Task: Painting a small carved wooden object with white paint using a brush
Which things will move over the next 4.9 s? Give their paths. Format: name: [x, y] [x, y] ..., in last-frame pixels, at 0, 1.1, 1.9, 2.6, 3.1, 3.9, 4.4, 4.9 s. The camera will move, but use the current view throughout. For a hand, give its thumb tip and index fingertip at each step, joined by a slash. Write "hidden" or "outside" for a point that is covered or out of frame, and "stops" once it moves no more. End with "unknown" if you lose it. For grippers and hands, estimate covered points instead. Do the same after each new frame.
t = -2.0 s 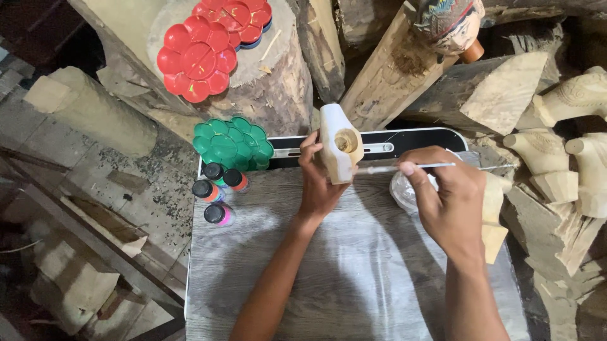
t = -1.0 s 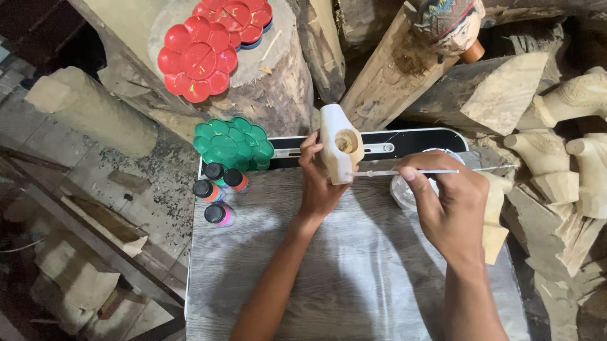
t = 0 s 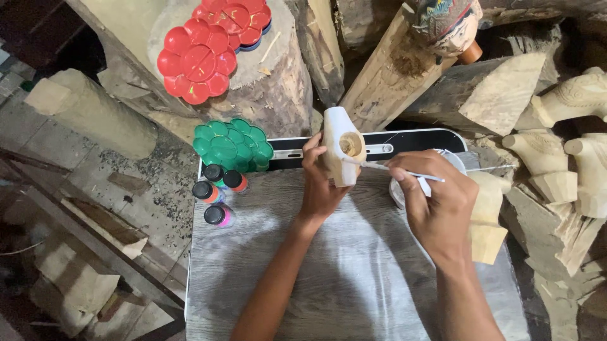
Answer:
thin paintbrush: [391, 170] [407, 161] [410, 163] [442, 159] [456, 167] [446, 166] [461, 185] [486, 196]
left hand: [359, 173]/[324, 148] [358, 170]/[321, 148] [357, 170]/[322, 149] [356, 171]/[319, 145] [354, 172]/[307, 148] stops
right hand: [398, 166]/[395, 173] [408, 154]/[403, 159] [413, 155]/[407, 162] [444, 152]/[440, 157] [449, 165]/[452, 188] [436, 168]/[442, 180] [467, 193]/[452, 190] [469, 235]/[473, 207]

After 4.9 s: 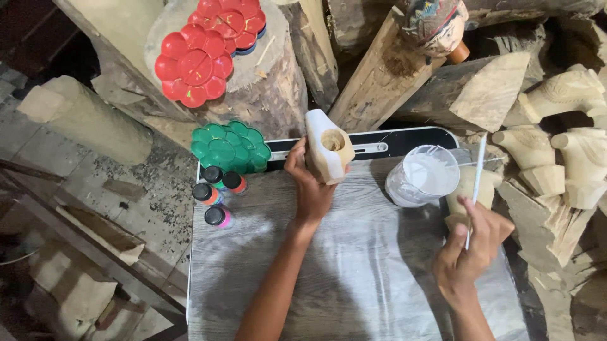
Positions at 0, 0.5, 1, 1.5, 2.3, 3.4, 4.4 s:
thin paintbrush: [476, 189] [435, 120] [413, 114] [401, 101] [402, 102] [407, 139] [428, 127]
plastic cup of white paint: [422, 177] [414, 179] [407, 173] [397, 159] [404, 157] stops
right hand: [462, 227]/[465, 201] [413, 213]/[426, 128] [413, 195]/[406, 115] [401, 180]/[396, 104] [390, 183]/[397, 111] [403, 146]/[401, 141] [430, 127]/[421, 131]

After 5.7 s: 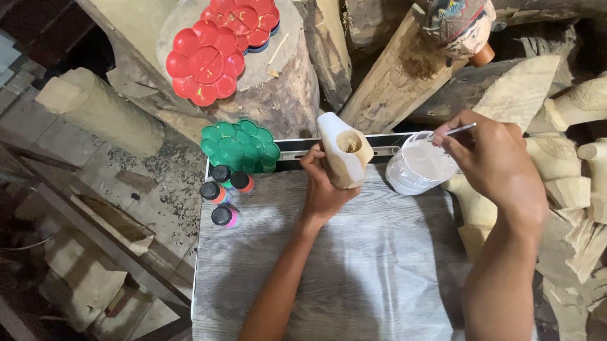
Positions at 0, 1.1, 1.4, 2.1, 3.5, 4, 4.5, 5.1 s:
carved wooden torso partly painted white: [343, 150] [346, 156] [353, 158] [345, 152] stops
thin paintbrush: [446, 134] [468, 131] [508, 122] [422, 161] [392, 166] [398, 161] [410, 154] [413, 150]
left hand: [358, 184]/[323, 160] [362, 179]/[328, 146] [359, 183]/[355, 160] [361, 173]/[324, 148] [364, 166]/[324, 149] stops
right hand: [447, 141]/[437, 144] [460, 136]/[456, 139] [496, 121]/[499, 120] [416, 169]/[417, 161] [392, 173]/[388, 167] [394, 170]/[388, 162] [402, 161]/[404, 159] [410, 158]/[412, 154]

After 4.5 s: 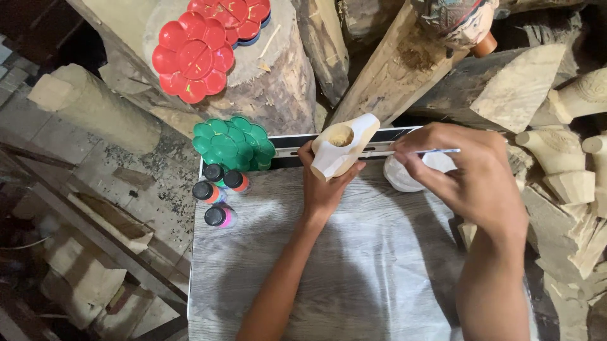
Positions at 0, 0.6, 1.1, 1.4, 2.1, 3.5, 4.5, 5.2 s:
thin paintbrush: [408, 152] [411, 147] [411, 149] [406, 150] [402, 168] [414, 137] [404, 156] [391, 150]
left hand: [361, 165]/[320, 145] [361, 165]/[321, 144] [362, 165]/[322, 144] [362, 164]/[321, 144] [360, 168]/[322, 145] [361, 163]/[321, 141] [360, 162]/[330, 130] [358, 154]/[335, 126]
right hand: [399, 160]/[401, 157] [408, 155]/[410, 151] [409, 153]/[415, 160] [401, 160]/[407, 157] [392, 176]/[393, 168] [410, 140]/[413, 136] [395, 157]/[400, 161] [385, 158]/[382, 153]

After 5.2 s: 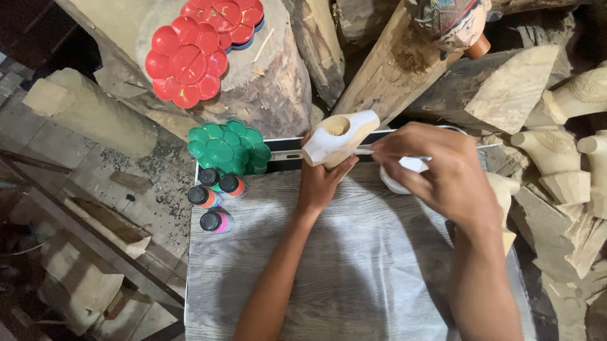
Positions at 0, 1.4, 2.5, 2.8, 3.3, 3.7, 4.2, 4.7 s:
thin paintbrush: [385, 153] [415, 136] [423, 124] [426, 124] [417, 155] [394, 151] [393, 151] [390, 160]
right hand: [380, 162]/[376, 157] [410, 142]/[417, 136] [417, 125]/[422, 126] [416, 124]/[422, 126] [403, 158]/[402, 159] [390, 155]/[390, 154] [386, 156]/[386, 154] [378, 168]/[381, 156]

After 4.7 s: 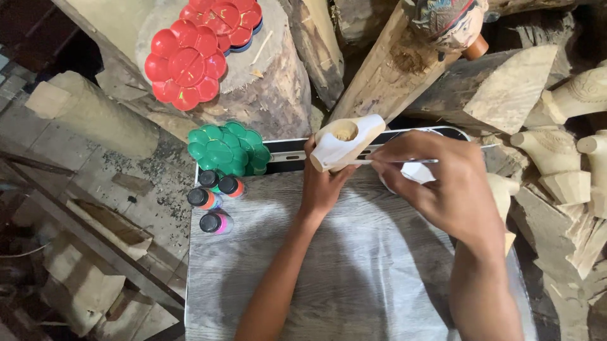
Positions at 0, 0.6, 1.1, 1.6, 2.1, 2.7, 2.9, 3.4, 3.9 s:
thin paintbrush: [387, 161] [392, 148] [406, 140] [404, 141] [406, 138] [425, 127] [433, 125] [447, 134] [420, 140]
right hand: [375, 168]/[378, 157] [387, 152]/[386, 154] [401, 140]/[403, 142] [398, 144]/[401, 142] [401, 140]/[401, 140] [413, 127]/[417, 129] [420, 124]/[423, 127] [443, 140]/[440, 145] [414, 151]/[410, 148]

